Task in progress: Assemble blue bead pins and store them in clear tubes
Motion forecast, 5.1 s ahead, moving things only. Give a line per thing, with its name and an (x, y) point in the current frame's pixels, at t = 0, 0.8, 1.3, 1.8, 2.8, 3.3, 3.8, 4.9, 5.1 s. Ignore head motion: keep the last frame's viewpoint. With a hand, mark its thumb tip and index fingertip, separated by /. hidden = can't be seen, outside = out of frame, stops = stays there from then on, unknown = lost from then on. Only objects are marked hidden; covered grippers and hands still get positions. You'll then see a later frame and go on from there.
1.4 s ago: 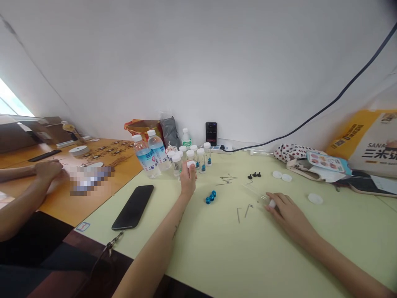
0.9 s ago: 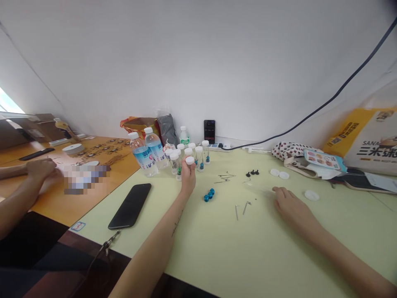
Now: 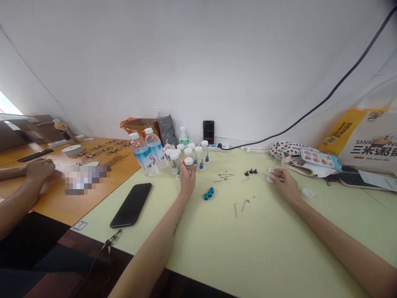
blue metallic bead: (212, 190) (221, 186) (229, 183) (244, 194) (243, 197) stops
left hand: (195, 165)/(188, 159) (215, 178)/(212, 174) (228, 187)/(230, 185) (245, 196)/(247, 194) (245, 200)/(246, 197) stops
right hand: (271, 175)/(275, 170) (248, 169)/(248, 172) (258, 194)/(256, 204) (255, 200)/(251, 195) (256, 203)/(252, 200) stops

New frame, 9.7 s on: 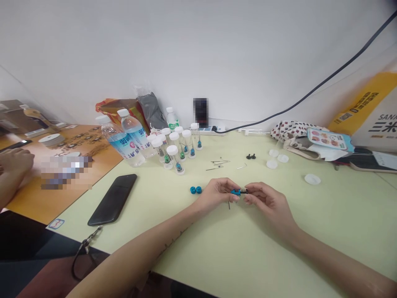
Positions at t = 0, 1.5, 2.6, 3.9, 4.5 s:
left hand: (241, 200)/(240, 191) (239, 194)/(239, 188) (240, 195)/(239, 189) (239, 192)/(240, 187) (237, 192)/(238, 187)

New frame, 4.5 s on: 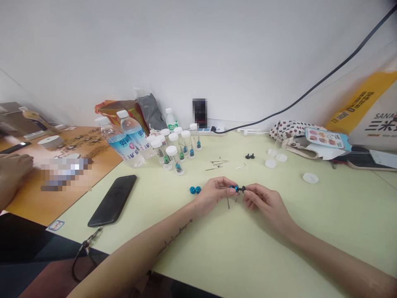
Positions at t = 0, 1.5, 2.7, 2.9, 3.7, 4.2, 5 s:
right hand: (248, 192)/(245, 195) (247, 195)/(245, 194) (247, 194)/(245, 199) (247, 194)/(245, 187) (247, 196)/(244, 191) stops

